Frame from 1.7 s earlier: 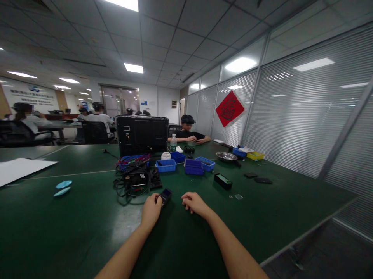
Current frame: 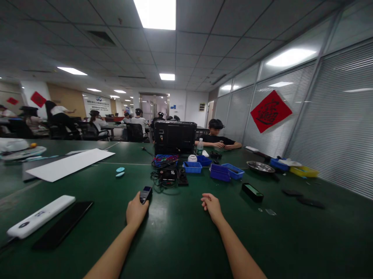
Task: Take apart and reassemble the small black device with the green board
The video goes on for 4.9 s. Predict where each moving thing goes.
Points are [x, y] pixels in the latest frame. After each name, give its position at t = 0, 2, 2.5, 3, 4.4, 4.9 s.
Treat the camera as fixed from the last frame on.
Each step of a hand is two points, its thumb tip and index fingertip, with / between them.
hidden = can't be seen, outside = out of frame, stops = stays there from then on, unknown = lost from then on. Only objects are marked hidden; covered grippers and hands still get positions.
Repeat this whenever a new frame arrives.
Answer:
black device casing: [145, 195] [133, 193] [137, 195] [152, 199] [221, 197] [234, 188]
left hand: [147, 200]/[141, 193] [135, 196]/[128, 188] [140, 198]/[132, 190] [154, 204]/[147, 193] [190, 212]/[191, 201] [190, 213]/[192, 204]

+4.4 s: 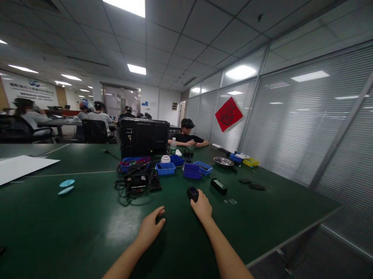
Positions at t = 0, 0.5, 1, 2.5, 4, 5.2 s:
black device casing: [194, 195] [205, 185] [178, 207] [177, 209] stops
green circuit board with display: hidden [195, 196] [195, 196] [195, 195] [183, 201] [189, 189]
left hand: [163, 219]/[164, 207] [163, 220]/[165, 210] [163, 220]/[165, 210] [178, 221]/[182, 218] [171, 220]/[170, 198] [170, 219]/[170, 205]
right hand: [193, 199]/[198, 190] [202, 190]/[210, 182] [185, 197]/[182, 203] [196, 200]/[198, 194] [184, 208]/[184, 197] [190, 197]/[191, 188]

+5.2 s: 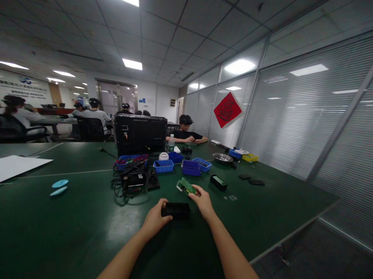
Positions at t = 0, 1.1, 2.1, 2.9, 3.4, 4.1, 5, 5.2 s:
black device casing: [176, 210] [175, 210] [175, 210] [165, 209] [158, 203] [141, 211] [86, 214] [87, 214]
green circuit board with display: [188, 187] [177, 202] [176, 207] [165, 206] [158, 200] [142, 209] [86, 211] [87, 211]
left hand: [169, 218]/[168, 204] [169, 217]/[168, 203] [169, 218]/[168, 204] [157, 205]/[160, 200] [157, 202]/[154, 196] [143, 214]/[130, 200] [96, 208]/[75, 205] [96, 211]/[86, 206]
right hand: [189, 195]/[190, 186] [183, 209]/[180, 199] [182, 212]/[178, 202] [169, 215]/[168, 200] [159, 206]/[162, 196] [171, 196]/[168, 199] [172, 185]/[170, 189] [172, 186]/[171, 190]

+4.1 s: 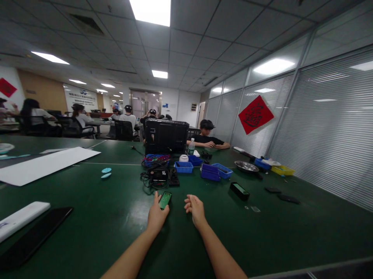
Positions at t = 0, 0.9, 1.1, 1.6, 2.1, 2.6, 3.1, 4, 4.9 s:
black device casing: [164, 202] [125, 195] [126, 196] [126, 195] [127, 193] [124, 194] [116, 194] [130, 195] [162, 196]
green circuit board with display: [165, 201] [125, 193] [125, 193] [125, 193] [122, 193] hidden hidden hidden hidden
left hand: [166, 205]/[156, 191] [132, 192]/[119, 187] [132, 194]/[125, 190] [129, 196]/[124, 189] [126, 192]/[121, 193] [127, 194]/[117, 188] [111, 191]/[108, 193] [129, 200]/[125, 190] [164, 203]/[158, 189]
right hand: [190, 194]/[188, 196] [192, 185]/[190, 188] [192, 186]/[190, 189] [190, 188]/[188, 190] [189, 188]/[187, 190] [188, 191]/[187, 192] stops

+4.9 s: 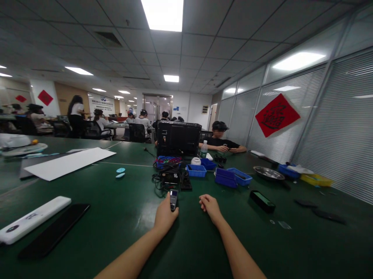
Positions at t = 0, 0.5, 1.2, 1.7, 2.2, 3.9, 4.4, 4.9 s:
black device casing: [174, 201] [183, 201] [194, 199] [206, 198] [218, 188] hidden [227, 191] [201, 197]
left hand: [176, 208]/[170, 192] [185, 204]/[180, 195] [184, 212]/[184, 195] [186, 209]/[183, 195] [186, 210]/[185, 197] stops
right hand: [202, 198]/[200, 199] [199, 200]/[197, 201] [196, 207]/[200, 193] [204, 204]/[211, 194] [218, 190]/[222, 185] unknown

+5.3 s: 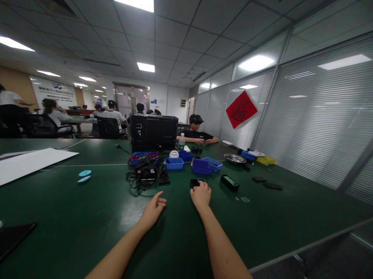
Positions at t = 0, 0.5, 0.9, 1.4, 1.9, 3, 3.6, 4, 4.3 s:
black device casing: [197, 184] [184, 192] [185, 193] [183, 197] [183, 198] [186, 196] [184, 202] stops
green circuit board with display: hidden hidden [203, 185] [209, 185] [200, 187] [194, 189] [190, 192] [192, 181] [187, 191]
left hand: [164, 203]/[163, 192] [164, 205]/[165, 195] [183, 204]/[184, 193] [182, 207]/[183, 207] [181, 208]/[184, 205] [184, 209]/[189, 199] [179, 208]/[176, 187] stops
right hand: [192, 189]/[193, 190] [188, 184]/[190, 188] [200, 185]/[205, 189] [208, 188]/[211, 185] [200, 187]/[206, 184] [194, 194]/[195, 188] [193, 197]/[192, 190] [196, 187]/[196, 182] [192, 194]/[189, 188]

